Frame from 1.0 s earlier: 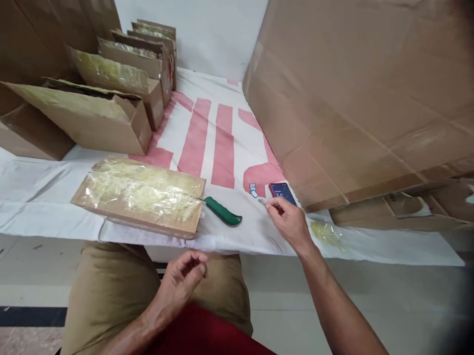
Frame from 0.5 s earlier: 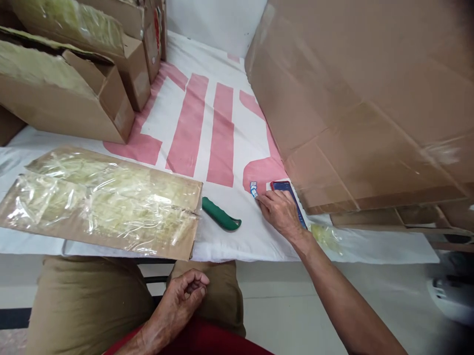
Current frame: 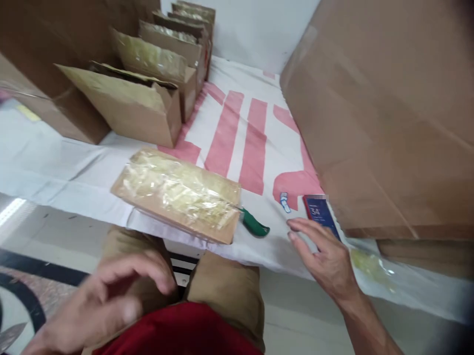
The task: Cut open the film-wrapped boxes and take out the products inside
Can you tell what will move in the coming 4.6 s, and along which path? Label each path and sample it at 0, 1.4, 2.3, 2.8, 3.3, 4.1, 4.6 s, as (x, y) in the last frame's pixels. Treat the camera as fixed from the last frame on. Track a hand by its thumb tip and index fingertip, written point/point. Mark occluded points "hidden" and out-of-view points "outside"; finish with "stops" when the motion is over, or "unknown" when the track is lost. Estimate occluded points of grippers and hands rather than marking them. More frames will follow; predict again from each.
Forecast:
green utility knife: (253, 224) (235, 184) (177, 179) (213, 185) (286, 201) (244, 203) hidden
film-wrapped cardboard box: (178, 196) (186, 203) (182, 205) (186, 201) stops
left hand: (146, 302)/(162, 283) (144, 201)/(147, 159) (145, 202)/(147, 159) (141, 201)/(144, 162) (137, 201)/(139, 162) (137, 201)/(139, 162) (139, 196)/(136, 158)
right hand: (291, 229)/(284, 222) (227, 194)/(211, 175) (183, 184)/(181, 180) (220, 170)/(230, 170) (291, 197)/(289, 196) (256, 209)/(250, 202) unknown

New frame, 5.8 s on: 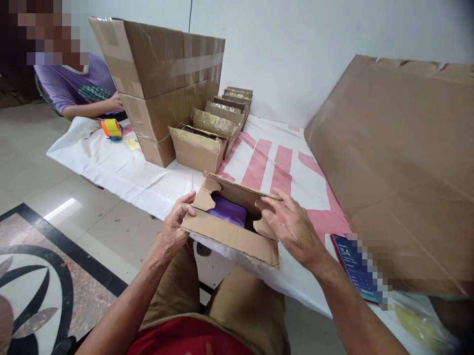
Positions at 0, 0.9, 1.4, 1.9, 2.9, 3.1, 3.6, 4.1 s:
film-wrapped cardboard box: (236, 221) (236, 215) (237, 214) (238, 216) (257, 191) (257, 191) (257, 191) (251, 192)
purple tissue pack: (228, 212) (228, 212) (224, 206) (228, 193) (239, 244) (229, 227) (221, 221) (176, 215)
left hand: (198, 214)/(193, 217) (204, 222)/(198, 220) (211, 225)/(204, 196) (214, 225)/(209, 207) (209, 243)/(204, 197) (205, 235)/(194, 193) (190, 225)/(195, 199) (153, 221)/(157, 209)
right hand: (263, 209)/(258, 199) (230, 217)/(225, 206) (229, 212)/(229, 214) (241, 184)/(232, 186) unknown

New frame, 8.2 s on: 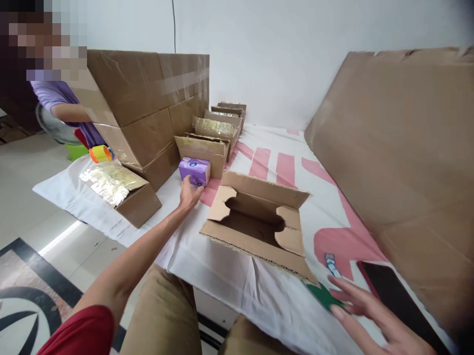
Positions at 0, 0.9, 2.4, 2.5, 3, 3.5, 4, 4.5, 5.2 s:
green utility knife: (323, 296) (323, 296) (323, 296) (323, 296) (308, 282) (340, 275) (249, 243) (231, 235) (234, 235)
film-wrapped cardboard box: (256, 225) (194, 187) (178, 178) stops
film-wrapped cardboard box: (121, 193) (121, 193) (127, 212) (135, 227) (233, 254) (237, 255) stops
left hand: (200, 191)/(193, 179) (176, 194)/(157, 181) (88, 210)/(83, 202) (98, 231)/(98, 220) (189, 252)/(182, 232) (195, 234)/(191, 215) (192, 240)/(195, 218) stops
right hand: (327, 302)/(324, 275) (208, 206)/(220, 190) (146, 244)/(159, 213) (166, 263)/(177, 227) (310, 289)/(302, 273) (348, 296)/(333, 279) (245, 251)/(236, 236) (229, 240)/(224, 232) (245, 243)/(247, 244)

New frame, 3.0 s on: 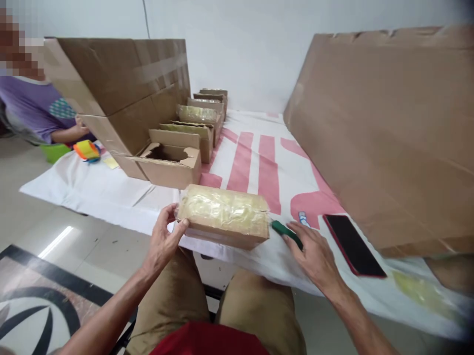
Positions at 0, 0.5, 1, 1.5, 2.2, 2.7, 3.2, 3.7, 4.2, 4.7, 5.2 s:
green utility knife: (286, 233) (308, 223) (233, 203) (221, 200) (224, 200) (272, 207) (339, 198) (284, 246) (291, 251) stops
film-wrapped cardboard box: (224, 216) (227, 216) (226, 217) (226, 219) (227, 218) (230, 219) (229, 218) (230, 219) (233, 217) (231, 219) (232, 223)
left hand: (187, 217)/(179, 205) (191, 202)/(186, 190) (189, 209)/(189, 192) (190, 208)/(190, 191) (188, 209)/(190, 193) (191, 210)/(193, 194) (191, 208)/(192, 193) (188, 213)/(184, 202) (189, 210)/(187, 203) (174, 237)/(173, 233) (189, 235)/(196, 228)
right hand: (285, 234)/(280, 226) (311, 234)/(303, 226) (230, 206)/(224, 199) (219, 202)/(215, 199) (232, 203)/(234, 206) (276, 209)/(280, 213) (330, 208)/(318, 206) (277, 227)/(274, 216) (264, 188)/(266, 200) (262, 186)/(262, 178) (237, 225)/(234, 227)

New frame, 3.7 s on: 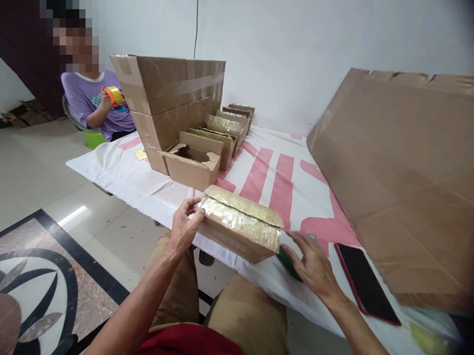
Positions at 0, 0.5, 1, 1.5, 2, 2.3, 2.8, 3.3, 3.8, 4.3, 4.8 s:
film-wrapped cardboard box: (238, 225) (242, 222) (240, 224) (240, 228) (241, 227) (245, 232) (245, 223) stops
white and brown Super Meal pouch: hidden hidden (235, 228) (229, 227) (230, 221) (246, 204) (262, 214) (236, 212) (243, 119) (124, 200) (182, 178)
left hand: (202, 209)/(200, 200) (204, 206)/(202, 200) (188, 226)/(188, 222) (200, 228)/(209, 223) (200, 229)/(209, 227) (202, 226)/(212, 225) (257, 252)/(250, 207) (212, 222)/(208, 199) (182, 151)/(173, 123) (119, 201)/(118, 193) (173, 179)/(173, 176)
right hand: (283, 242)/(282, 231) (278, 200)/(277, 213) (275, 199)/(276, 192) (246, 229)/(242, 232) (250, 221)/(251, 234) (267, 200)/(263, 206) (281, 196)/(286, 197) (283, 212)/(278, 193) (281, 157)/(280, 144) (161, 215)/(165, 202) (196, 194)/(205, 186)

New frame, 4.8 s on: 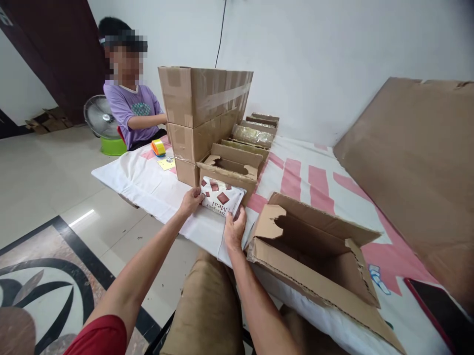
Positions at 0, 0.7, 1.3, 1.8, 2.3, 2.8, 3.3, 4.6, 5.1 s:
film-wrapped cardboard box: (315, 263) (315, 263) (315, 263) (315, 263) (311, 261) (248, 211) (241, 208) hidden hidden
white and brown Super Meal pouch: (221, 197) (226, 198) (236, 191) (247, 192) (247, 192) hidden hidden hidden hidden
left hand: (204, 194)/(203, 191) (222, 215)/(216, 194) (229, 205)/(223, 186) (227, 218)/(223, 197) (264, 266)/(249, 223) (217, 216)/(209, 203) (205, 231)/(200, 214) unknown
right hand: (230, 212)/(238, 203) (236, 284)/(232, 265) (246, 292)/(240, 272) (273, 332)/(261, 324) unknown

